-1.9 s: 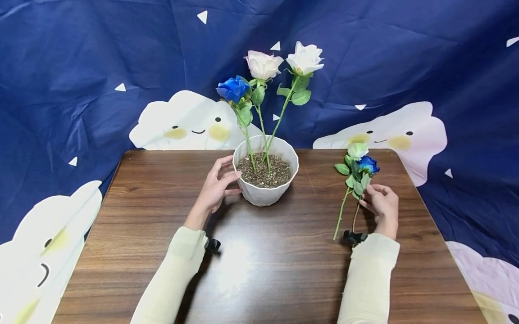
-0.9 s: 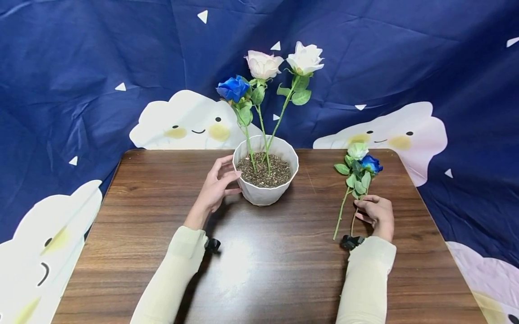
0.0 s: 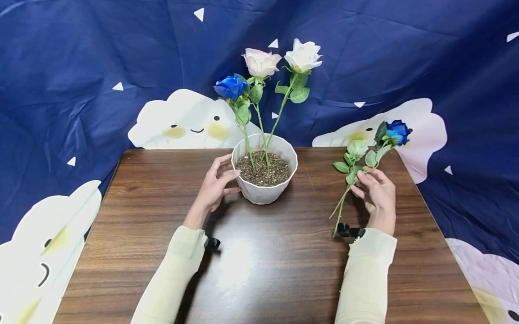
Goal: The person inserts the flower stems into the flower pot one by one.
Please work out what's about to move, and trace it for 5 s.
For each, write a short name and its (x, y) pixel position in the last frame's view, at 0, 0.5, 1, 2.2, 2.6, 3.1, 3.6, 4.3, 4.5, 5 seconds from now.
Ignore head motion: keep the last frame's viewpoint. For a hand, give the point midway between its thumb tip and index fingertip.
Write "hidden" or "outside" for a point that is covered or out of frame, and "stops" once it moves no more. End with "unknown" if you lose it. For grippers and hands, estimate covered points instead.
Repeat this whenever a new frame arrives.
blue rose with stem: (373, 160) (375, 147) (374, 132) (348, 104) (325, 105) (301, 111) (287, 113) (282, 116) (282, 117) (279, 120)
right hand: (365, 171) (364, 158) (361, 144) (332, 118) (312, 121) (294, 128) (284, 132) (280, 135) (280, 136) (280, 140)

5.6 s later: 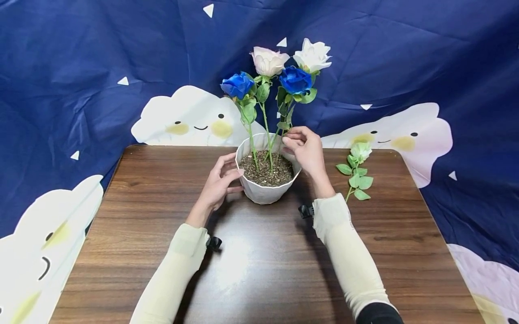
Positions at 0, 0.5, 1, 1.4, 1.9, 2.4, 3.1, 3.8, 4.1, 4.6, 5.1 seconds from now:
pale green rose with stem: (354, 181) (354, 181) (354, 181) (354, 181) (354, 181) (354, 181) (357, 183) (353, 178) (361, 170) (369, 157) (372, 145)
right hand: (291, 137) (326, 145) (341, 159) (354, 169) (358, 184) (355, 193) (351, 199) (347, 187) (351, 182) (355, 168) (355, 158)

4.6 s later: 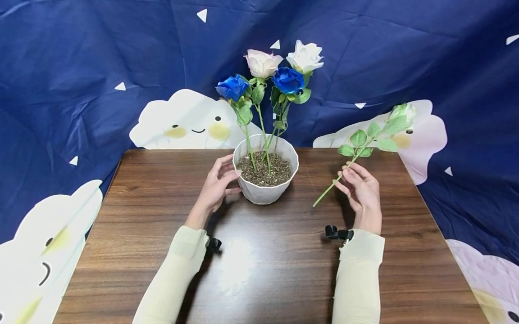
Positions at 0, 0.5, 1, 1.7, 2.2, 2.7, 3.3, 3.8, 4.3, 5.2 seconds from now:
pale green rose with stem: (358, 152) (360, 140) (360, 128) (350, 100) (321, 93) (290, 96) (272, 102) (267, 107) (266, 110) (262, 115)
right hand: (351, 166) (350, 156) (348, 147) (334, 129) (310, 128) (284, 134) (272, 136) (271, 139) (269, 142) (268, 149)

